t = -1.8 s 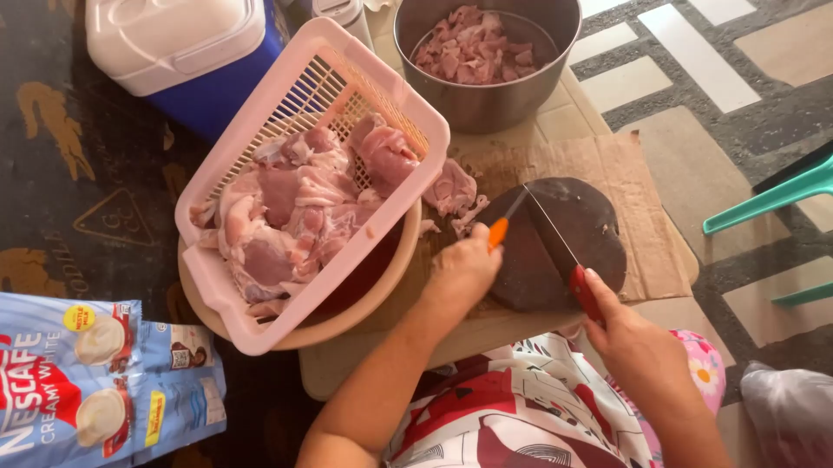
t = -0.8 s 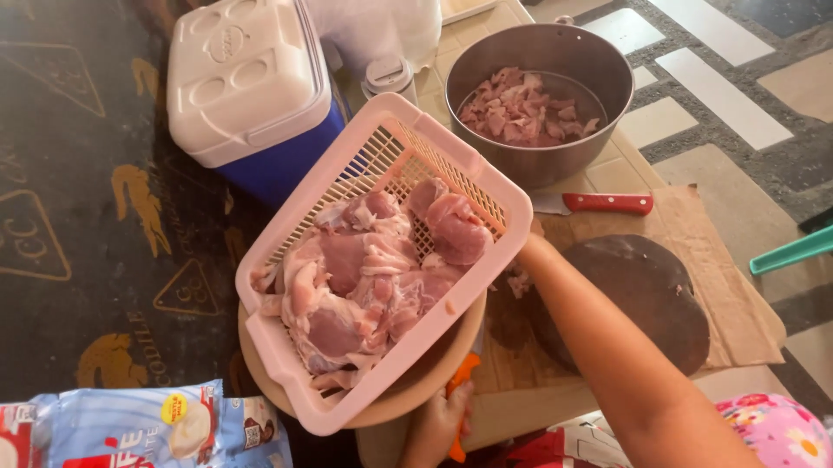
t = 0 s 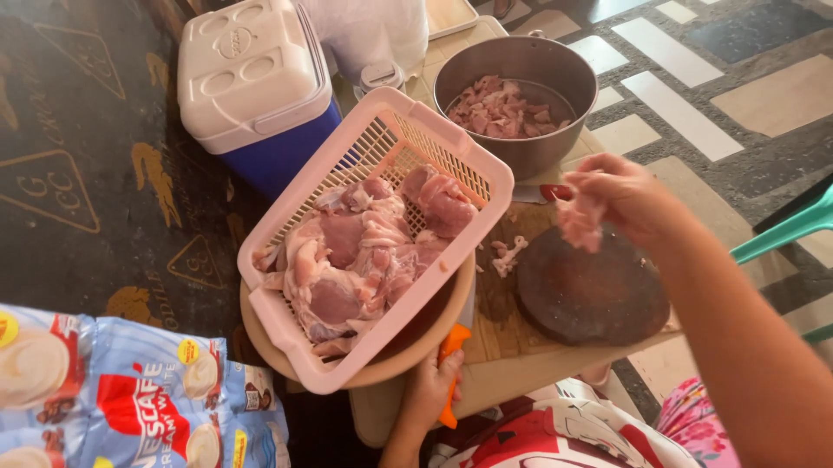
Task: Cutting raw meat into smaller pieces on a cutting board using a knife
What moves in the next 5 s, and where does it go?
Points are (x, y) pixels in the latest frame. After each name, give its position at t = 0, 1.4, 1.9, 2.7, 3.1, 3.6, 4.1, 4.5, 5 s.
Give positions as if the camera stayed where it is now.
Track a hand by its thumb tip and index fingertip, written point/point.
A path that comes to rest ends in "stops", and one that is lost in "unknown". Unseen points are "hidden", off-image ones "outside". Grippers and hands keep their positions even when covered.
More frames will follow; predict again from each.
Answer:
orange-handled knife: (457, 337) (509, 312) (538, 309) (588, 333) (605, 290) (613, 287) (584, 304) (542, 296) (570, 337)
fatty piece of raw meat: (581, 218) (589, 269) (595, 282) (583, 280) (574, 280) (560, 279) (566, 272) (523, 260) (530, 258)
lean pink piece of raw meat: hidden hidden hidden hidden hidden hidden (630, 305) (597, 281) (579, 285)
left hand: (458, 353)/(462, 343) (508, 344)/(499, 314) (542, 327)/(520, 294) (591, 365)/(573, 319) (607, 312)/(598, 273) (610, 314)/(608, 271) (579, 334)/(581, 290) (537, 318)/(527, 284) (563, 352)/(553, 321)
right hand: (572, 185)/(573, 179) (615, 261)/(612, 254) (653, 292)/(656, 292) (627, 276)/(625, 271) (618, 280)/(621, 277) (613, 288)/(619, 280) (631, 291)/(639, 287) (626, 270)/(624, 266) (616, 296)/(613, 287)

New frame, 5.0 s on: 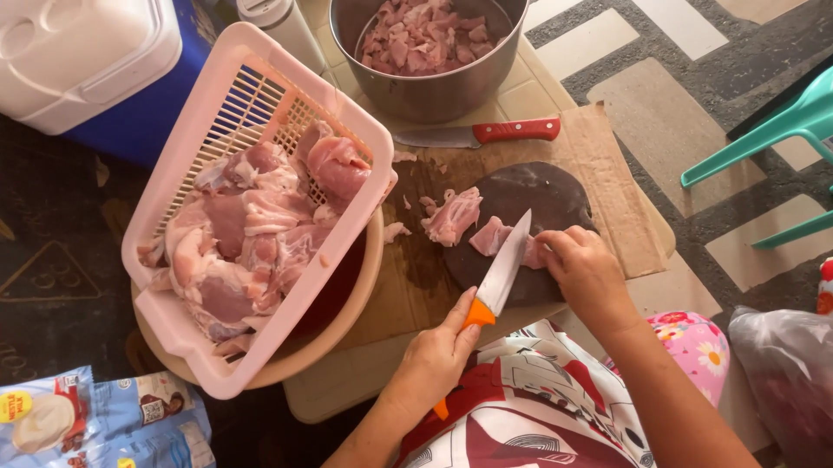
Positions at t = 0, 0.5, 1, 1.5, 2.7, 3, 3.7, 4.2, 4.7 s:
orange-handled knife: (484, 308) (489, 301) (499, 307) (515, 298) (494, 300) (510, 292) (464, 316) (490, 288) (503, 289)
left hand: (473, 327)/(471, 289) (478, 316)/(478, 284) (492, 326)/(488, 287) (507, 315)/(505, 278) (487, 315)/(486, 278) (504, 310)/(499, 272) (455, 335)/(453, 294) (484, 305)/(485, 267) (496, 306)/(494, 267)
right hand: (543, 252)/(541, 242) (538, 256)/(551, 259) (542, 253)/(554, 262) (544, 256)/(553, 260) (536, 253)/(539, 250) (536, 253)/(539, 252) (540, 255)/(535, 240) (528, 251)/(531, 250) (529, 255)/(533, 253)

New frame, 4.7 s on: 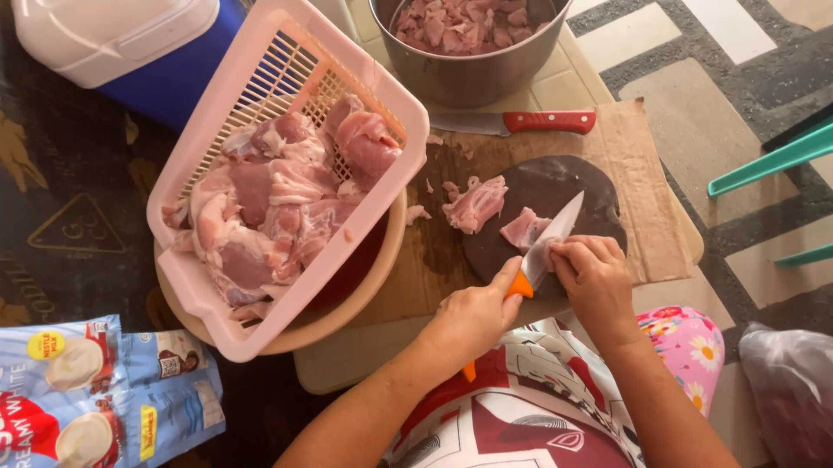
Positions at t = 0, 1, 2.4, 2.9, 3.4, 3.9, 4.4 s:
orange-handled knife: (523, 282) (509, 268) (426, 320) (491, 317) (499, 304) (524, 304) (534, 284)
lean pink piece of raw meat: (528, 230) (521, 231) (514, 238) (565, 261) (564, 250) (572, 251) (573, 248)
left hand: (515, 299)/(515, 260) (507, 289)/(505, 244) (414, 341)/(414, 301) (477, 333)/(481, 296) (488, 320)/(490, 285) (518, 322)/(513, 282) (528, 300)/(525, 261)
right hand: (552, 251)/(556, 250) (536, 247)/(539, 238) (513, 241)/(514, 230) (581, 251)/(586, 233) (582, 235)/(589, 222) (575, 249)/(576, 247) (576, 246)/(578, 245)

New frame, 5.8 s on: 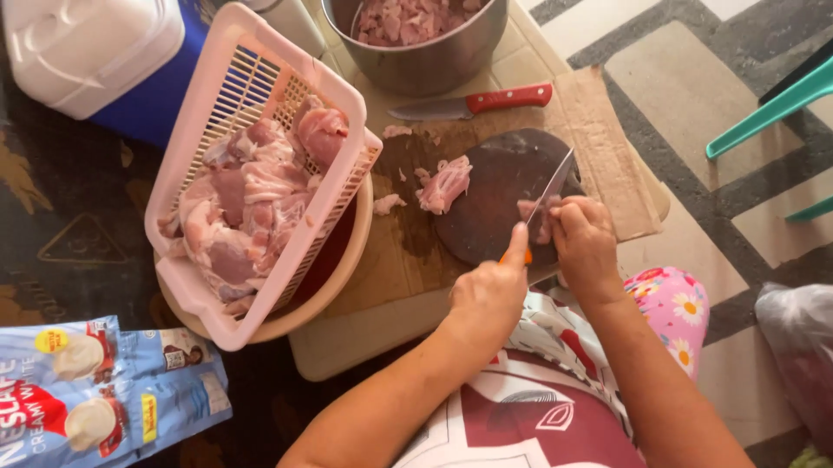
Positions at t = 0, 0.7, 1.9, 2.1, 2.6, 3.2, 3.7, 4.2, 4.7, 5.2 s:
orange-handled knife: (526, 250) (519, 256) (413, 303) (433, 290) (484, 279) (490, 278) (500, 274) (506, 262) (522, 249) (445, 261)
left hand: (519, 271)/(524, 228) (509, 282)/(515, 238) (402, 321)/(404, 284) (419, 308)/(427, 270) (476, 293)/(474, 259) (482, 292)/(480, 259) (494, 289)/(490, 255) (500, 279)/(502, 240) (515, 273)/(516, 225) (433, 276)/(441, 240)
right hand: (551, 214)/(558, 218) (546, 224)/(550, 212) (523, 208)/(522, 204) (529, 203)/(531, 208) (537, 222)/(538, 228) (533, 214)/(540, 232) (539, 214)/(546, 222) (541, 219)/(543, 221) (546, 227)/(545, 224) (544, 236)/(546, 209)

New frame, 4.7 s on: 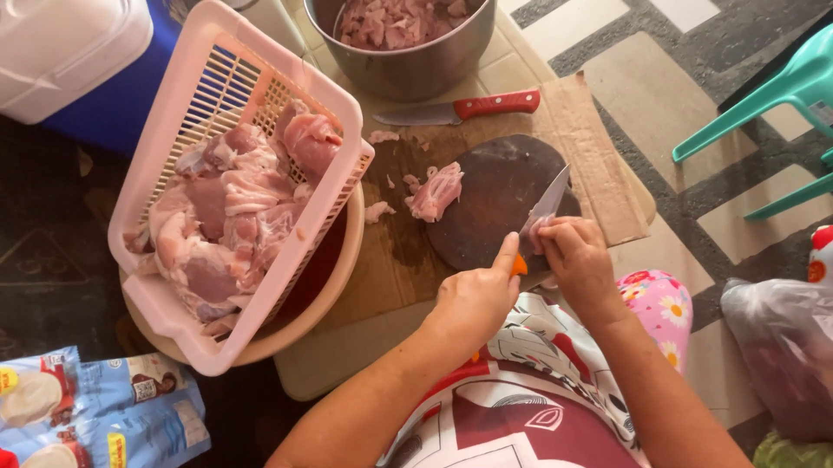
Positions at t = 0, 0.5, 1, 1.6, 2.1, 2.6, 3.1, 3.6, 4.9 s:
orange-handled knife: (519, 259) (444, 275) (397, 290) (381, 295) (422, 272) (408, 285) (408, 276) (448, 271) (489, 268)
fatty piece of raw meat: (436, 192) (436, 192) (436, 192) (436, 192) (490, 210) (464, 217) (457, 228) (508, 216) (515, 225)
lean pink piece of raw meat: (539, 234) (543, 234) (485, 218) hidden hidden hidden hidden hidden hidden
left hand: (513, 283)/(513, 235) (433, 291)/(439, 253) (386, 304)/(391, 270) (372, 311)/(384, 314) (412, 289)/(415, 253) (400, 301)/(397, 267) (401, 295)/(397, 259) (441, 290)/(438, 250) (485, 291)/(482, 249)
right hand: (541, 236)/(541, 233) (538, 244)/(540, 217) (482, 219)/(492, 214) (423, 139)/(441, 141) (501, 203)/(515, 207) (460, 222)/(477, 217) (459, 244)/(473, 222) (503, 209)/(532, 215) (537, 212)/(547, 204)

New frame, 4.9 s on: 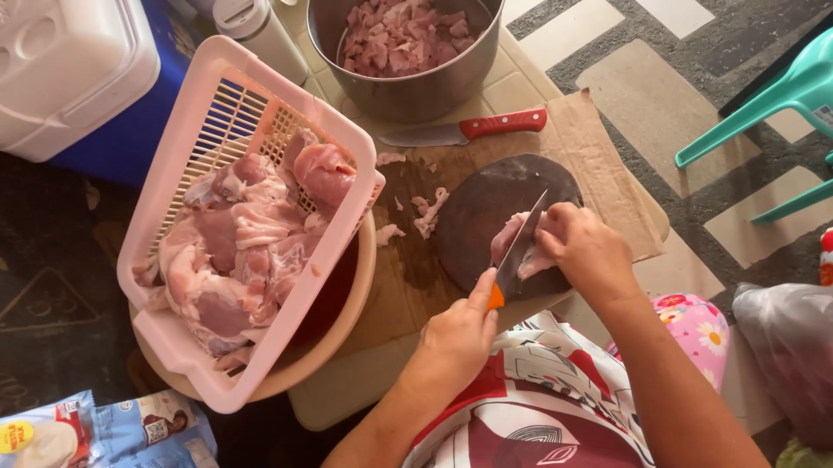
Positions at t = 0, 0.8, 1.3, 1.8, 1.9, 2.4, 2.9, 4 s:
orange-handled knife: (497, 291) (493, 286) (491, 291) (474, 296) (495, 269) (438, 258) (438, 273) (489, 312)
fatty piece of raw meat: (521, 246) (519, 243) (516, 242) (516, 241) (516, 238) (588, 240) (524, 237) (516, 232)
trimmed strip of raw meat: hidden hidden hidden hidden hidden (455, 192) (453, 193) (456, 211)
left hand: (494, 315)/(489, 272) (480, 313)/(490, 267) (480, 310)/(494, 267) (456, 323)/(479, 286) (470, 301)/(500, 265) (437, 277)/(433, 234) (435, 293)/(430, 250) (484, 328)/(479, 288)
right hand: (543, 233)/(552, 223) (541, 235)/(551, 224) (538, 240)/(541, 228) (545, 231)/(549, 226) (540, 241)/(543, 230) (615, 231)/(622, 232) (550, 243)/(568, 248) (541, 247)/(542, 240)

